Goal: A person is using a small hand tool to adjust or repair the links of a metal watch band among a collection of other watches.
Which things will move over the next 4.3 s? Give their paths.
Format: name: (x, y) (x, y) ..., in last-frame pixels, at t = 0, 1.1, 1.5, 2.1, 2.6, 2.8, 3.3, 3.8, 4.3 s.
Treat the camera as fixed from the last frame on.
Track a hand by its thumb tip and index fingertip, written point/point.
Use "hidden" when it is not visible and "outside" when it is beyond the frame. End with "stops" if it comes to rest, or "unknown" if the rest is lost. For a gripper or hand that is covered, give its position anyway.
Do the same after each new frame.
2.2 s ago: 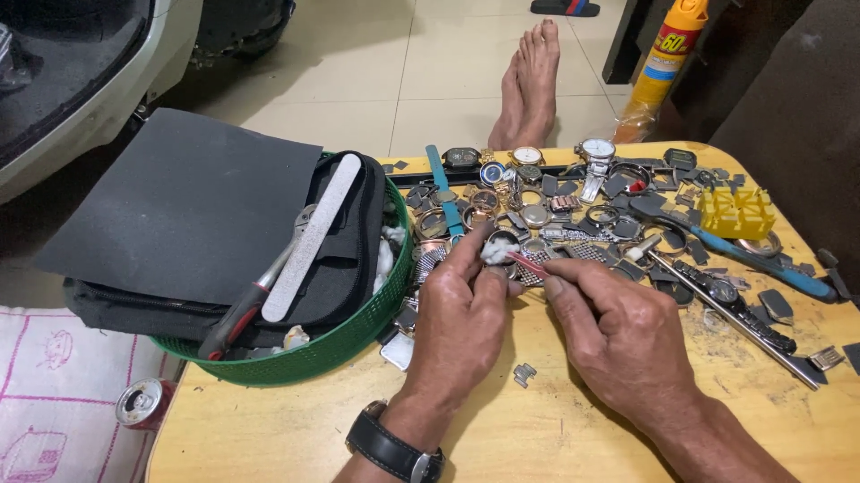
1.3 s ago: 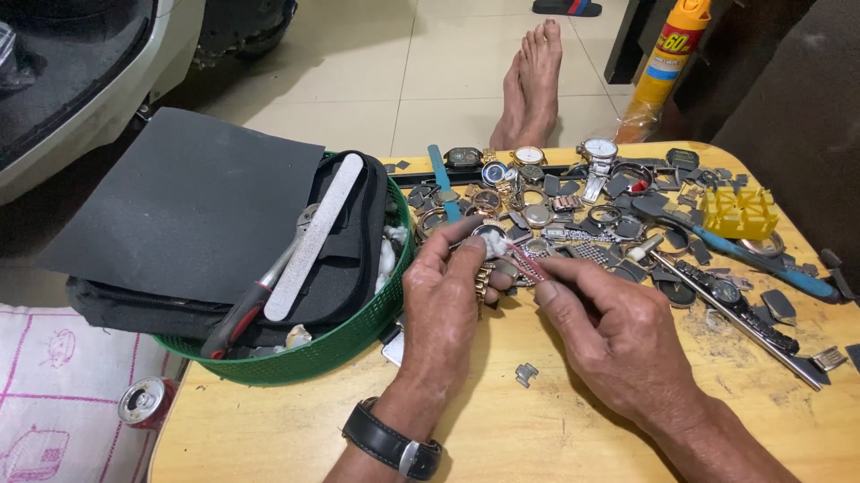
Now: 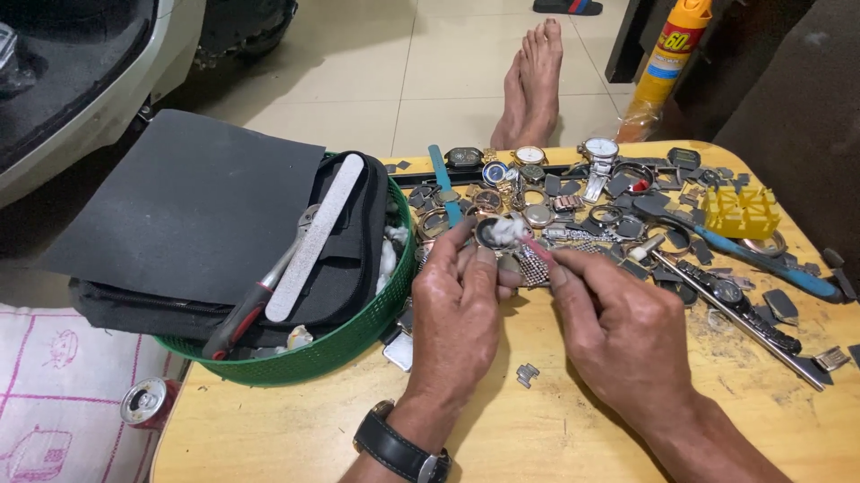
gold metal-band watch with dark round case: (492, 233) (501, 240) (490, 245) (494, 248) (492, 240) (496, 241) (493, 239) (502, 262) (496, 258)
pink tweezers with cotton wad tip: (533, 247) (526, 247) (525, 257) (522, 260) (518, 265) (517, 269) (523, 254) (526, 263) (530, 262)
left hand: (493, 259)/(472, 215) (502, 264)/(488, 216) (482, 249)/(486, 226) (489, 259)/(492, 232) (501, 250)/(480, 227) (489, 243)/(485, 227) (495, 247)/(482, 228) (498, 251)/(494, 238) (487, 249)/(499, 245)
right hand: (555, 279)/(549, 255) (545, 277)/(537, 251) (544, 292)/(538, 263) (540, 289)/(533, 266) (540, 296)/(529, 267) (536, 298)/(525, 266) (548, 288)/(541, 258) (548, 290)/(541, 260) (556, 300)/(548, 263)

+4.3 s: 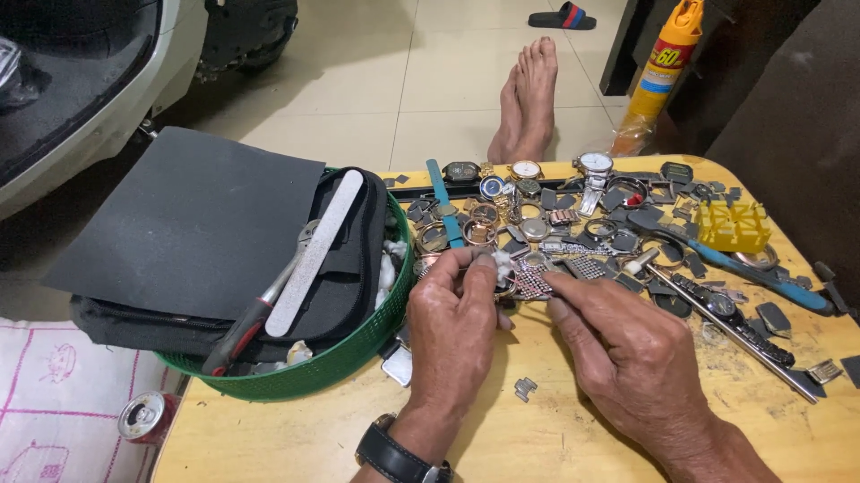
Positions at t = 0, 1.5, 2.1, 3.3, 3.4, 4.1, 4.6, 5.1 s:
gold metal-band watch with dark round case: (496, 274) (511, 262) (506, 263) (509, 260) (507, 259) stops
left hand: (487, 265)/(499, 261) (505, 277)/(505, 247) (510, 303)/(475, 230) (510, 302)/(481, 235) (506, 298)/(475, 235) (505, 297)/(472, 231) (499, 291)/(466, 230) (504, 292)/(462, 229)

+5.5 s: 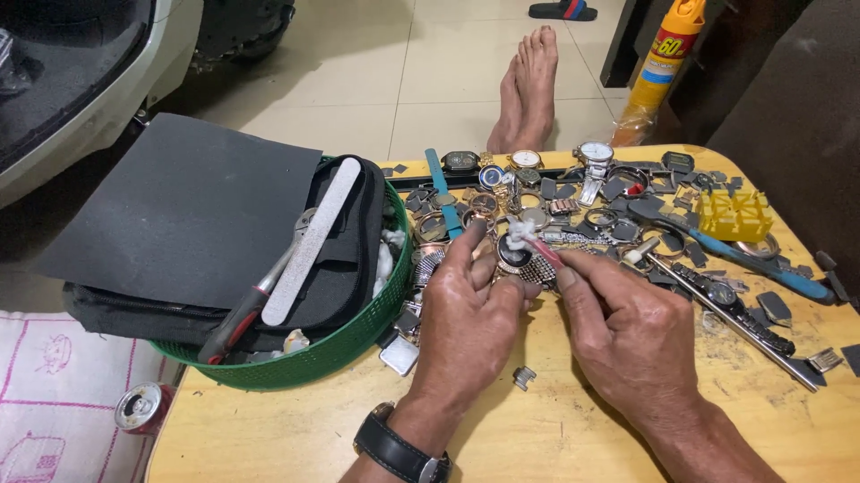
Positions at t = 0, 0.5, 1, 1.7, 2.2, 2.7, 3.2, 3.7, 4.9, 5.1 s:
pink tweezers with cotton wad tip: (542, 248) (545, 248) (533, 265) (540, 263) (532, 268) (532, 271) (544, 266) (531, 267) (537, 268) (529, 269)
left hand: (510, 291)/(475, 221) (513, 292)/(481, 220) (521, 273)/(507, 224) (512, 265)/(502, 228) (511, 267)/(501, 230) (511, 268)/(502, 229) (505, 285)/(475, 218) (508, 286)/(476, 219) (503, 285)/(462, 219) (505, 287)/(468, 219)
right hand: (565, 280)/(557, 251) (563, 279)/(556, 249) (555, 294)/(547, 265) (564, 295)/(556, 261) (551, 308)/(545, 274) (550, 310)/(538, 274) (566, 299)/(560, 274) (555, 301)/(545, 272) stops

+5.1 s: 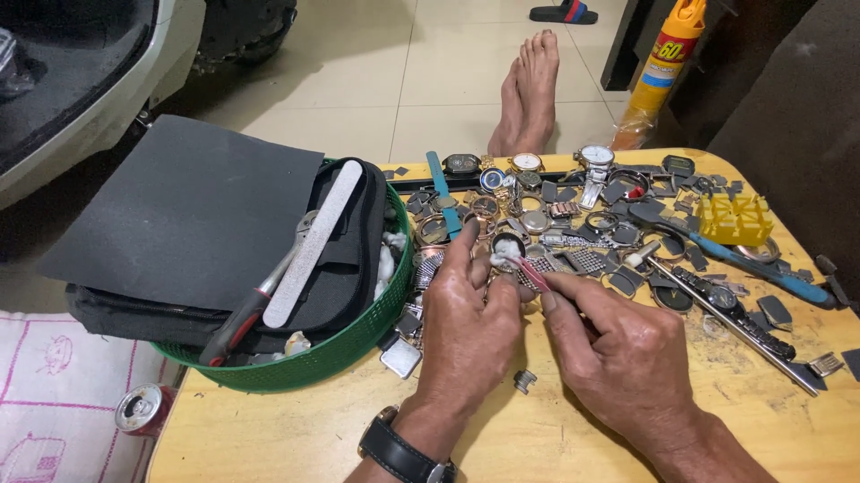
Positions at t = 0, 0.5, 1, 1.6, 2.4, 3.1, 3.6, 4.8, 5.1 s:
gold metal-band watch with dark round case: (507, 250) (522, 258) (518, 252) (526, 253) (524, 247) (509, 239) (508, 241) (506, 240) (512, 242)
pink tweezers with cotton wad tip: (529, 271) (540, 257) (546, 252) (547, 252) (548, 251) (545, 254) stops
left hand: (505, 289)/(469, 220) (515, 293)/(487, 217) (514, 288)/(482, 219) (513, 294)/(490, 217) (520, 281)/(491, 218) (507, 271)/(471, 216) (509, 272)/(467, 213) (507, 270)/(461, 213) (512, 275)/(474, 215)
right hand: (554, 306)/(544, 277) (558, 289)/(553, 260) (563, 286)/(561, 261) (564, 283)/(559, 258) (566, 286)/(562, 261) (562, 288)/(558, 259) (560, 295)/(556, 263) (563, 293)/(557, 263) (554, 291)/(549, 260)

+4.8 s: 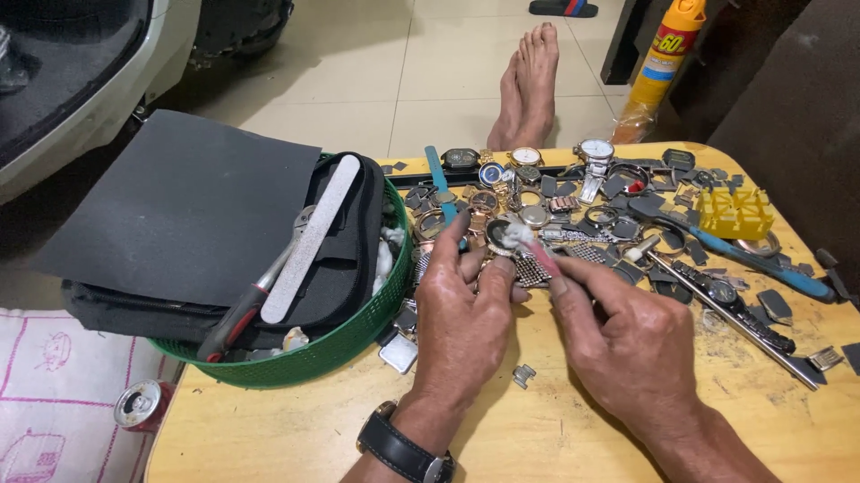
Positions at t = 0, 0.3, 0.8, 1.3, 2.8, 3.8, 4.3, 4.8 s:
gold metal-band watch with dark round case: (503, 236) (509, 238) (507, 237) (511, 237) (505, 235) (503, 233) (510, 239) (519, 248)
left hand: (504, 267)/(458, 210) (509, 271)/(471, 211) (507, 271)/(465, 208) (508, 270)/(474, 213) (503, 275)/(475, 216) (503, 265)/(479, 216) (510, 272)/(499, 225) (516, 277)/(510, 230)
right hand: (560, 289)/(555, 259) (552, 287)/(546, 256) (565, 290)/(562, 262) (564, 272)/(563, 251) (558, 306)/(549, 277) (562, 293)/(558, 267) (563, 286)/(561, 263) (559, 288)/(555, 261)

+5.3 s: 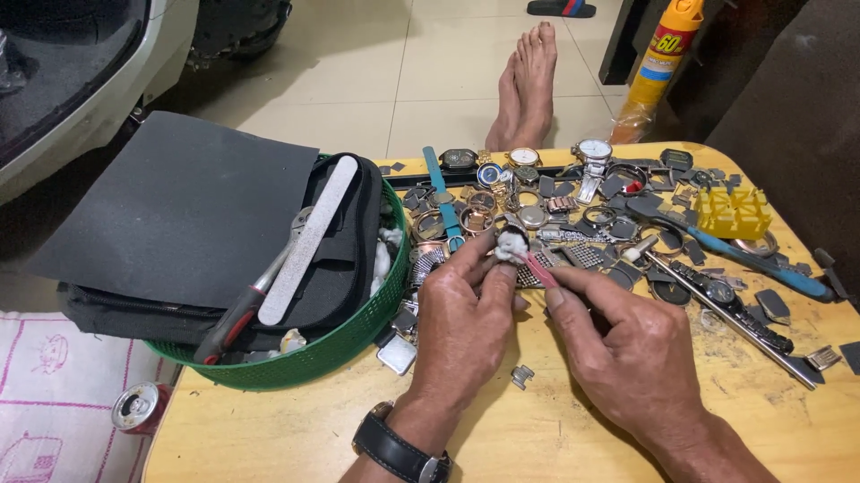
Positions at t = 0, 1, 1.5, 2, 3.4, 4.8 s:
pink tweezers with cotton wad tip: (536, 267) (538, 265) (552, 248) (544, 259) (547, 257) (537, 265)
left hand: (509, 273)/(496, 228) (507, 270)/(488, 227) (505, 265)/(492, 221) (520, 277)/(515, 231) (508, 268)/(497, 222) (510, 268)/(500, 234)
right hand: (555, 304)/(549, 270) (554, 300)/(548, 270) (568, 280)/(565, 254) (561, 293)/(559, 263) (564, 290)/(564, 261) (556, 296)/(549, 270)

